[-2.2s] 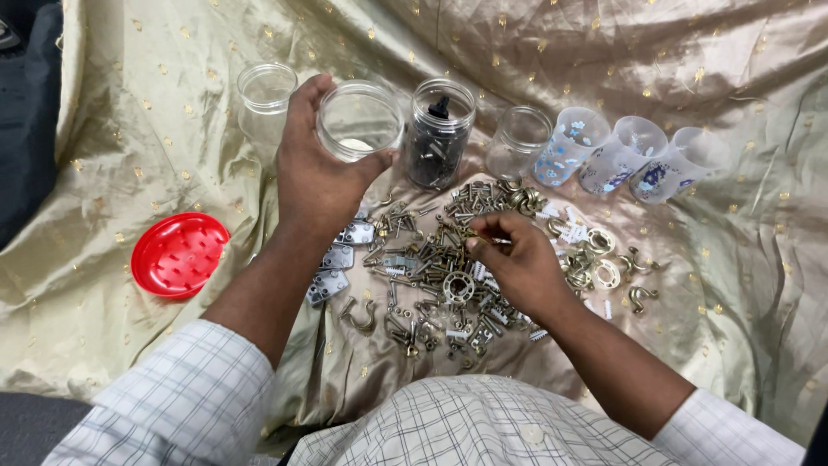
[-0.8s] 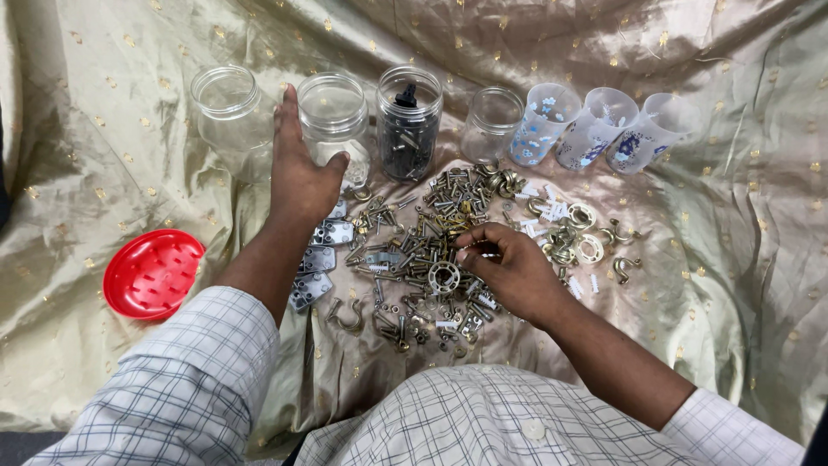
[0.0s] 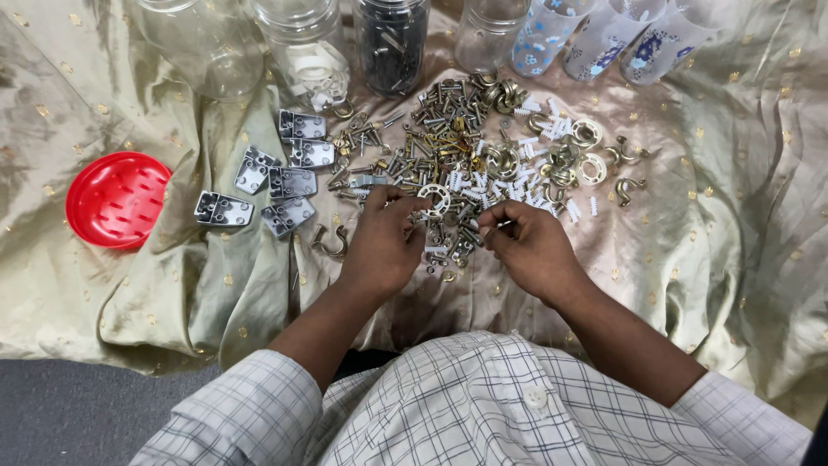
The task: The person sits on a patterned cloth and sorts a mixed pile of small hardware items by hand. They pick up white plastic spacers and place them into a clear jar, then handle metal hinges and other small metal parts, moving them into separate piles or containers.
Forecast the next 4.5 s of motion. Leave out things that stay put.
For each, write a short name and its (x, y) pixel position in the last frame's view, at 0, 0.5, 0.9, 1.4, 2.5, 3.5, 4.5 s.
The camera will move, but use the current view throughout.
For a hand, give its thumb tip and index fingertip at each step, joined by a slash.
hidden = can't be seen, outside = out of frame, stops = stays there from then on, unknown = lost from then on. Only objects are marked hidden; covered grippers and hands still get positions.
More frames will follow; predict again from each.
white plastic ring spacer: (433, 199) (432, 210) (445, 206) (460, 185) (465, 183) (460, 186) (451, 180)
white plastic ring spacer: (590, 168) (590, 168) (594, 179) (557, 157) (496, 180) (488, 183) (479, 181)
white plastic ring spacer: (586, 133) (586, 133) (586, 133) (586, 133) (588, 143) (530, 155) (479, 180)
left hand: (418, 231)/(426, 203) (428, 233)/(428, 217) (455, 214)/(446, 202) (465, 201)/(463, 136) (481, 203)/(480, 156) (475, 204)/(471, 170) (456, 178)/(446, 158)
right hand: (486, 238)/(482, 228) (546, 219)/(541, 206) (561, 193)/(586, 175) (544, 178)/(549, 167) (569, 158)/(587, 151) (526, 175)/(532, 138) (469, 210)/(473, 158)

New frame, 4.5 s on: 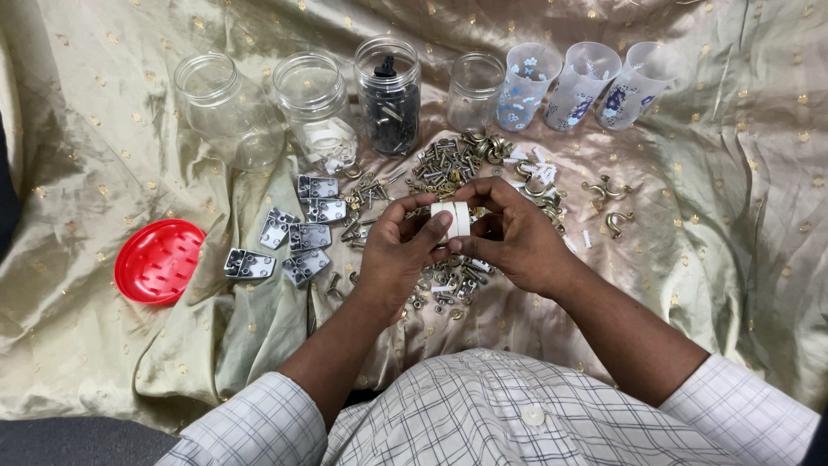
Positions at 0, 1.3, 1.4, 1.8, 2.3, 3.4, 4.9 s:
clear jar of white spacers: (318, 113) (318, 113) (318, 113) (318, 113) (318, 113) (306, 142) (407, 205)
white plastic ring spacer: (439, 220) (424, 216) (424, 217) (420, 219) (421, 218) (406, 177) (432, 176)
white plastic ring spacer: (449, 219) (435, 213) (435, 214) (430, 215) (431, 216) (417, 175) (438, 173)
white plastic ring spacer: (462, 219) (450, 213) (448, 214) (444, 217) (444, 217) (432, 175) (453, 170)
left hand: (443, 218)/(435, 201) (437, 223)/(423, 191) (436, 225)/(423, 192) (435, 228)/(421, 188) (432, 221)/(414, 187) (338, 167)/(299, 170) (444, 248)/(363, 164)
right hand: (457, 245)/(457, 200) (448, 239)/(440, 195) (447, 241)/(439, 198) (441, 249)/(432, 199) (434, 251)/(425, 202) (408, 209)/(415, 155) (435, 213)/(443, 95)

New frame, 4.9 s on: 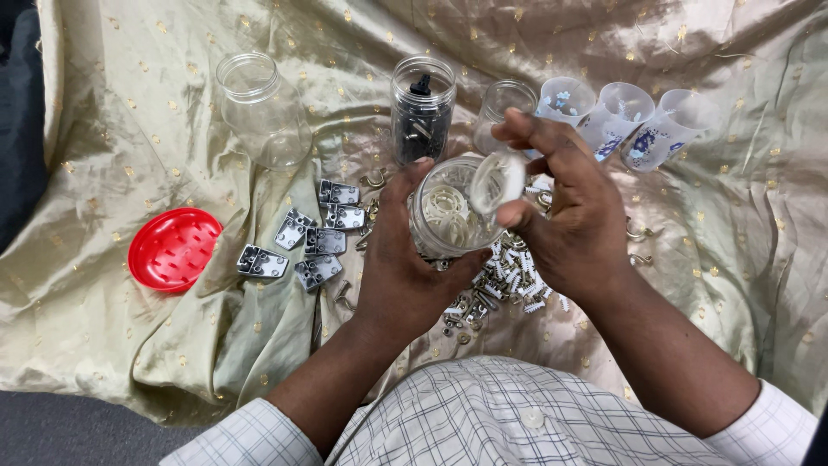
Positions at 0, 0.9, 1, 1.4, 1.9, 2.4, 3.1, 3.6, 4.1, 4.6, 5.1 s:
clear jar of white spacers: (453, 211) (319, 165) (314, 149) (280, 86) (317, 105) (381, 167) stops
brass U-shaped clamp: (342, 310) (342, 310) (342, 310) (342, 310) (342, 310) (359, 309) (378, 308) (396, 313) (395, 289) hidden hidden
left hand: (484, 256)/(422, 166) (372, 182)/(275, 119) (375, 177)/(280, 118) (342, 132)/(260, 69) (347, 177)/(285, 132) (374, 278)/(363, 253) (375, 322)/(366, 289) (412, 315)/(410, 306) (424, 349)/(414, 344) (402, 308)/(385, 286) (332, 309)/(327, 295)
right hand: (488, 220)/(509, 112) (403, 223)/(405, 188) (388, 217)/(389, 179) (352, 191)/(352, 137) (396, 238)/(390, 223) (455, 277)/(450, 269) (499, 323)/(493, 315) (491, 324)/(485, 326) (468, 344)/(461, 343) (468, 321)/(463, 317) (453, 322)/(449, 316)

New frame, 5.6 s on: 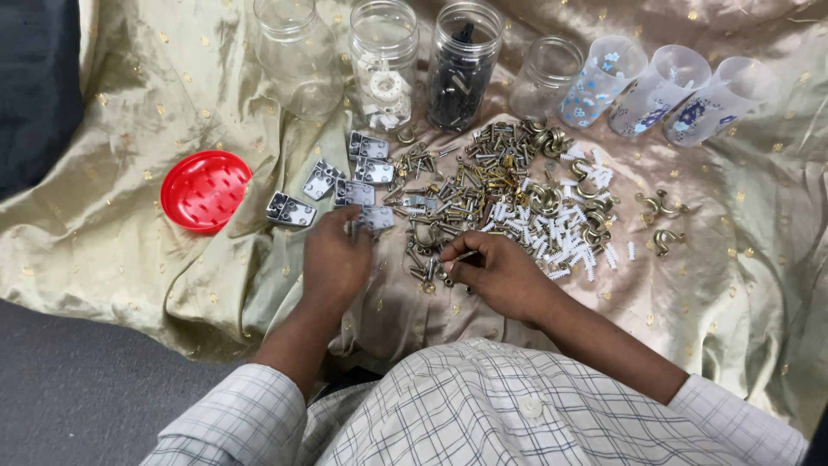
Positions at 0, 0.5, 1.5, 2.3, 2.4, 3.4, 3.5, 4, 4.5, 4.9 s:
gray metal hinge plate: (374, 171) (374, 171) (397, 175) (467, 172) stops
gray metal hinge plate: (322, 180) (321, 182) (350, 161) (388, 149) stops
gray metal hinge plate: (354, 193) (352, 199) hidden (424, 192) stops
gray metal hinge plate: (291, 211) (282, 201) (483, 276) (483, 276) (483, 276) (483, 276) (483, 276) (483, 276) (482, 233) (475, 298)
gray metal hinge plate: (373, 219) (499, 207) stops
left hand: (366, 225)/(356, 203) (350, 211)/(311, 179) (398, 215)/(373, 162) (355, 250)/(366, 230) (350, 255)/(361, 236) (388, 251)/(385, 239) (389, 253)/(382, 241) (434, 235)/(429, 227) (444, 244)/(444, 230) (460, 253)/(459, 239)
right hand: (450, 272)/(445, 263) (458, 264)/(454, 256) (466, 285)/(470, 268) (458, 288)/(451, 281) (454, 294)/(450, 285) (468, 287)/(464, 277) (471, 285)/(469, 276) (483, 271)/(483, 268) (504, 263)/(500, 255) (531, 259)/(528, 251)

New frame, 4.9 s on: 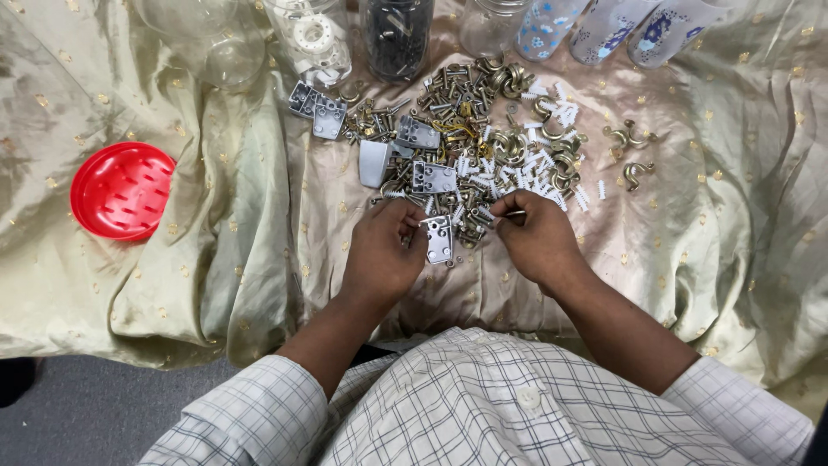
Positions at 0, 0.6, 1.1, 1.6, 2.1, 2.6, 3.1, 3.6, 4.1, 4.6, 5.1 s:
bunch of white wall plugs: hidden hidden hidden (476, 193) (458, 179) (490, 197) hidden hidden hidden hidden (519, 215)
left hand: (421, 231)/(418, 216) (439, 235)/(438, 227) (462, 229)/(456, 223) (456, 222)/(452, 206) (443, 186)/(446, 177) (473, 208)/(471, 190) (455, 222)/(474, 209) (453, 216)/(459, 219) (434, 228)/(449, 225) (437, 229)/(447, 230) (452, 216)/(455, 207)
right hand: (497, 224)/(494, 216) (492, 229)/(493, 214) (502, 219)/(498, 212) (479, 198)/(475, 190) (467, 184)/(459, 184) (507, 183)/(498, 183) (529, 212)/(525, 213) (522, 227)/(529, 227) (498, 237)/(508, 236) (497, 227)/(501, 233) (520, 194)/(513, 192)

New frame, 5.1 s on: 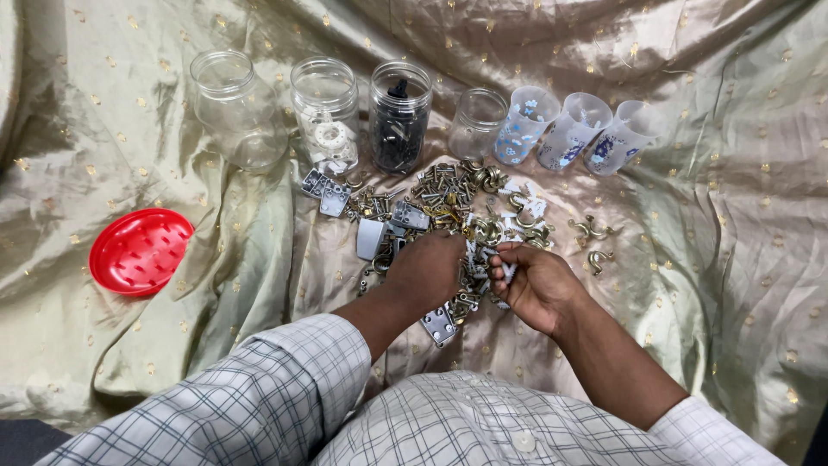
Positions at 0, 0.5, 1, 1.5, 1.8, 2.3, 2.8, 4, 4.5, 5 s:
bunch of white wall plugs: (506, 268) (522, 273) (538, 278) hidden hidden hidden (527, 280) hidden (508, 270) (488, 271)
left hand: (450, 268)/(452, 260) (461, 253)/(465, 242) (481, 265)/(484, 259) (501, 262)/(505, 253) (505, 276)/(504, 264) (491, 295)/(492, 286) (473, 261)/(474, 257) (493, 280)/(487, 278) (490, 262)/(486, 255) (471, 250)/(469, 248)
right hand: (506, 251)/(500, 249) (545, 254)/(534, 257) (561, 251)/(533, 249) (522, 266)/(518, 268) (515, 272)/(510, 274) (499, 292)/(499, 300) (534, 260)/(526, 264) (521, 290)/(516, 280) (528, 238)/(501, 248) (494, 254)/(480, 250)

